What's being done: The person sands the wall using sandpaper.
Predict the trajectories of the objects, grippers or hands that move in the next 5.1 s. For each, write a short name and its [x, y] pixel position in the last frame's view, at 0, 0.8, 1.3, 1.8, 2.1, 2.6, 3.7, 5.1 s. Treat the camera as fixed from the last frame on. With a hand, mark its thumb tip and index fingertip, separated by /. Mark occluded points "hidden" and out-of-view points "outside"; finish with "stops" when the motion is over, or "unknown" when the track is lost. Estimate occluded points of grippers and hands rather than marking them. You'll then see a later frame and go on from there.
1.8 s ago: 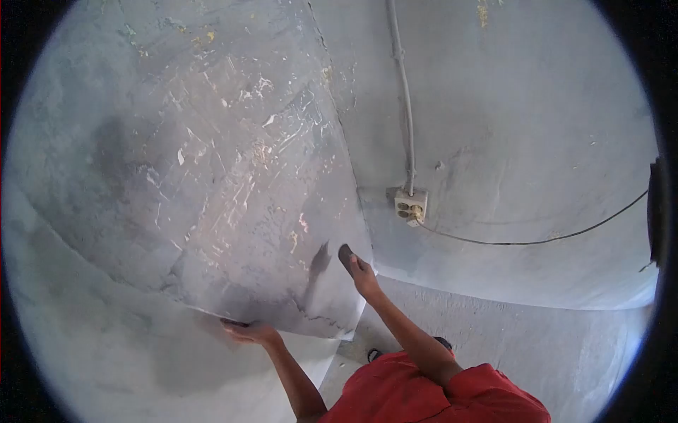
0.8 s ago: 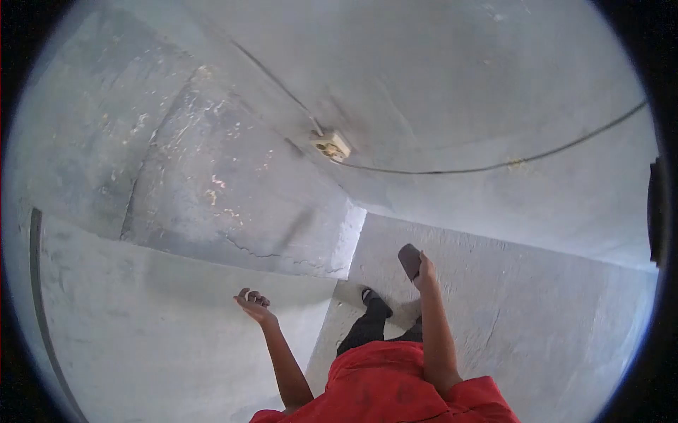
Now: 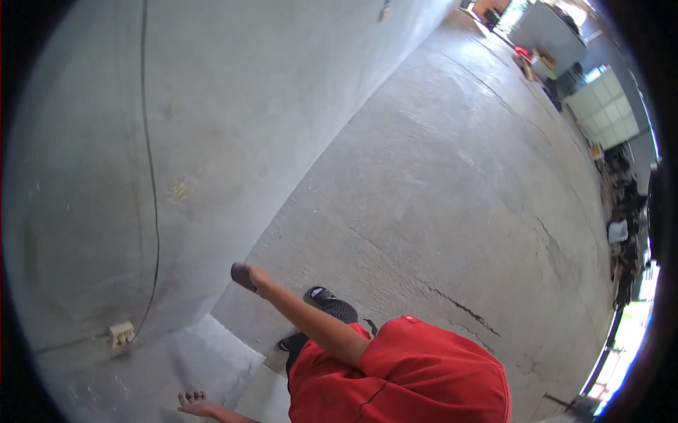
large folded dark sandpaper sheet: [244, 276] [261, 261] [255, 271] [252, 284] [218, 313] [181, 408] outside [89, 404]
small dark sandpaper piece: [195, 398] [186, 349] [196, 367] [207, 384] outside outside outside hidden
left hand: [178, 409]/[177, 393] [164, 357]/[170, 339] [175, 377]/[181, 357] [192, 392]/[196, 380] outside outside outside outside
right hand: [242, 262]/[236, 270] [262, 246]/[256, 252] [259, 257]/[250, 263] [250, 278]/[237, 275] [215, 300]/[207, 307] [175, 403]/[171, 401] outside/[131, 418] [92, 409]/[82, 397]

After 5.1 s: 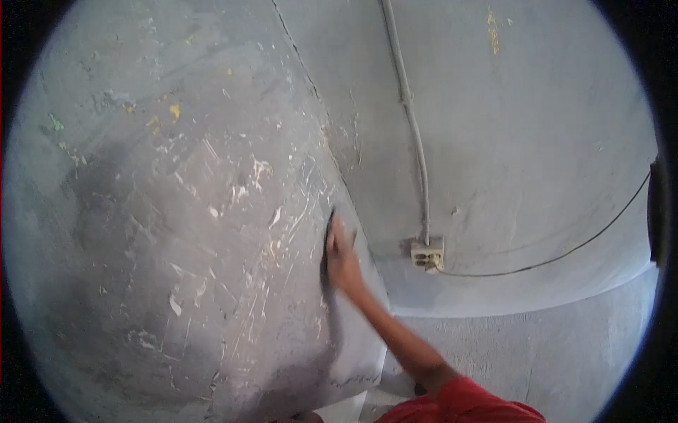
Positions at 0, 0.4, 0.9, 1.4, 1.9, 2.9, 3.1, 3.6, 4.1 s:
large folded dark sandpaper sheet: [339, 231] [333, 244] [341, 199] [336, 206] [331, 255] [329, 327] [343, 217] [335, 202] [316, 311]
left hand: [288, 402]/[279, 409] [279, 406]/[272, 410] [282, 408]/[278, 410] [285, 401]/[272, 410] [288, 402]/[279, 408] [270, 411]/[266, 411] [279, 409]/[276, 412] [291, 412]/[275, 414] [278, 418]/[283, 408]
right hand: [331, 237]/[337, 214] [326, 250]/[332, 224] [331, 212]/[337, 189] [326, 223]/[333, 199] [322, 262]/[329, 234] [329, 339]/[328, 310] [334, 231]/[344, 209] [326, 219]/[334, 194] [311, 325]/[315, 296]

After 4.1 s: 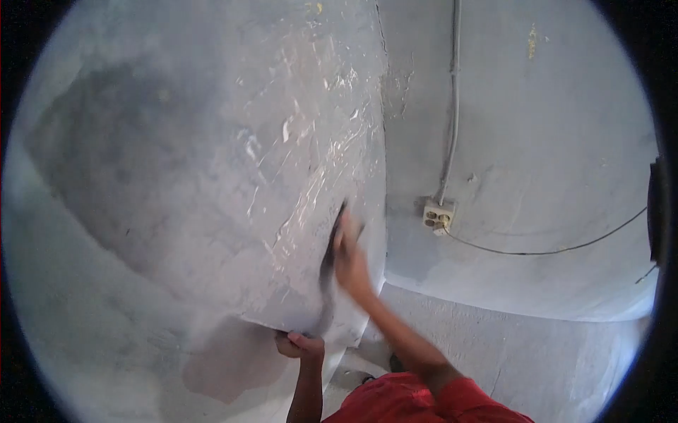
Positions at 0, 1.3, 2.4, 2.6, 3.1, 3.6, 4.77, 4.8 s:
large folded dark sandpaper sheet: [349, 224] [351, 282] [385, 201] [369, 222] [379, 231] [391, 182] [345, 297] [343, 297]
small dark sandpaper piece: [284, 334] [283, 329] [283, 343] [285, 340] [299, 334] [295, 337] [290, 333] [289, 332]
left hand: [289, 332]/[292, 326] [293, 330]/[294, 336] [272, 343]/[263, 332] [278, 340]/[261, 333] [289, 336]/[280, 332] [286, 338]/[283, 335] [282, 336]/[284, 326] [282, 335]/[283, 326]
right hand: [340, 237]/[351, 210] [344, 290]/[352, 273] [375, 207]/[383, 196] [358, 228]/[367, 205] [372, 230]/[374, 220] [384, 190]/[389, 173] [331, 315]/[342, 285] [328, 314]/[341, 285]

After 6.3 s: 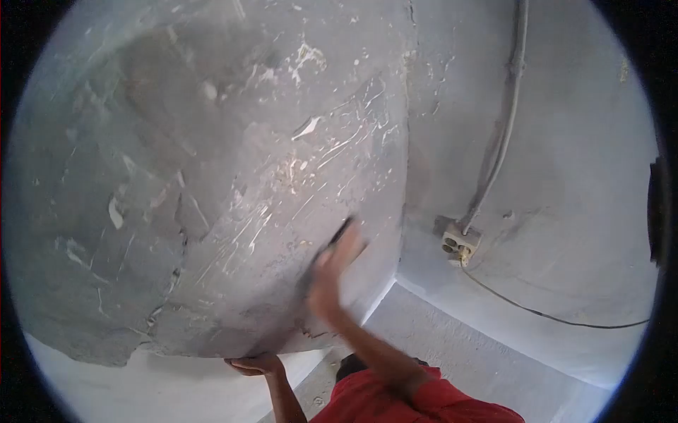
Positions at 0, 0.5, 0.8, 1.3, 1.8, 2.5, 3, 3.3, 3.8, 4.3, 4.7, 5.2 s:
large folded dark sandpaper sheet: [349, 239] [371, 216] [337, 269] [354, 259] [329, 272] [407, 388] [375, 374] [333, 340] [373, 228] [379, 211] [365, 236] [334, 271]
small dark sandpaper piece: [246, 358] [247, 358] [246, 357] [241, 343] [234, 351] [289, 407] [269, 399] [239, 383] [235, 352] stops
left hand: [230, 361]/[227, 346] [232, 360]/[236, 346] [232, 359]/[241, 349] [244, 349]/[250, 346] [236, 358]/[244, 350] [275, 401]/[288, 397] [254, 393]/[270, 390] [223, 381]/[241, 379] [226, 353]/[232, 337] [226, 352]/[227, 336] [230, 351]/[235, 342] [224, 356]/[233, 344]
right hand: [342, 230]/[367, 212] [358, 218]/[379, 201] [327, 261]/[355, 240] [349, 247]/[357, 232] [328, 279]/[338, 257] [418, 388]/[410, 373] [399, 375]/[381, 361] [331, 349]/[338, 327] [364, 216]/[381, 207] [367, 203]/[386, 192] [363, 236]/[369, 218] [322, 273]/[347, 246]

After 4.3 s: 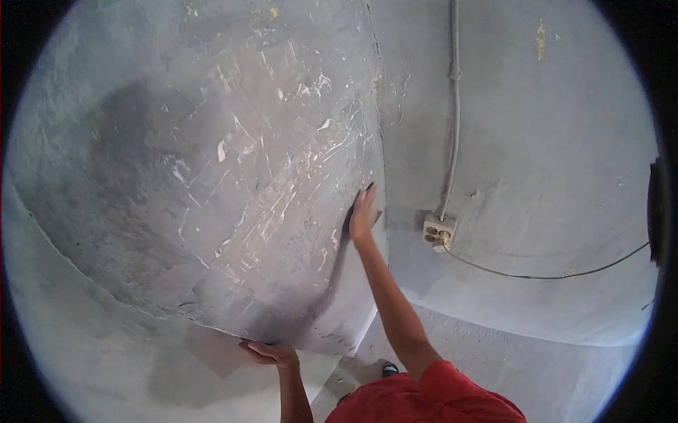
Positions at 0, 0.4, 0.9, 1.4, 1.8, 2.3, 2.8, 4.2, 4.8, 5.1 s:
large folded dark sandpaper sheet: [367, 206] [358, 228] [339, 252] [334, 261] [357, 216] [350, 237] [361, 241] [379, 223] [354, 246] [368, 209]
right hand: [356, 199]/[370, 191] [357, 226]/[359, 214] [330, 253]/[346, 233] [328, 263]/[341, 238] [348, 222]/[360, 205] [340, 241]/[354, 220] [352, 245]/[363, 229] [371, 226]/[375, 220] [346, 253]/[358, 237] [356, 209]/[369, 196]

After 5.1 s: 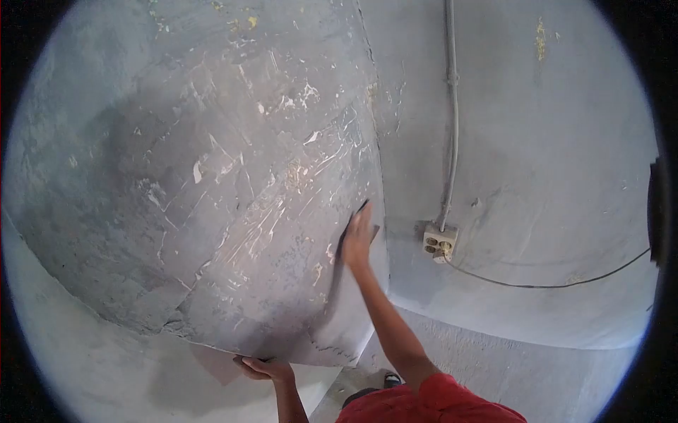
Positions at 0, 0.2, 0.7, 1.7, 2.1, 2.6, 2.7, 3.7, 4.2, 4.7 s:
large folded dark sandpaper sheet: [364, 222] [335, 261] [349, 236] [357, 230] [373, 199] [369, 200] [352, 229] [434, 391] [466, 411] [510, 405]
small dark sandpaper piece: [255, 360] [257, 359] [256, 357] [257, 359] [255, 357] [256, 358] [257, 357] outside outside outside
left hand: [251, 358]/[248, 355] [249, 356]/[248, 353] [251, 352]/[233, 349] [242, 357]/[248, 347] [244, 357]/[247, 350] [240, 360]/[246, 349] [241, 358]/[247, 347] outside outside outside
right hand: [352, 222]/[366, 208] [328, 272]/[340, 248] [339, 243]/[353, 223] [346, 240]/[356, 221] [362, 198]/[372, 190] [355, 203]/[368, 188] [338, 242]/[353, 221] [427, 381]/[421, 387] [475, 401]/[462, 403] [520, 399]/[511, 393]

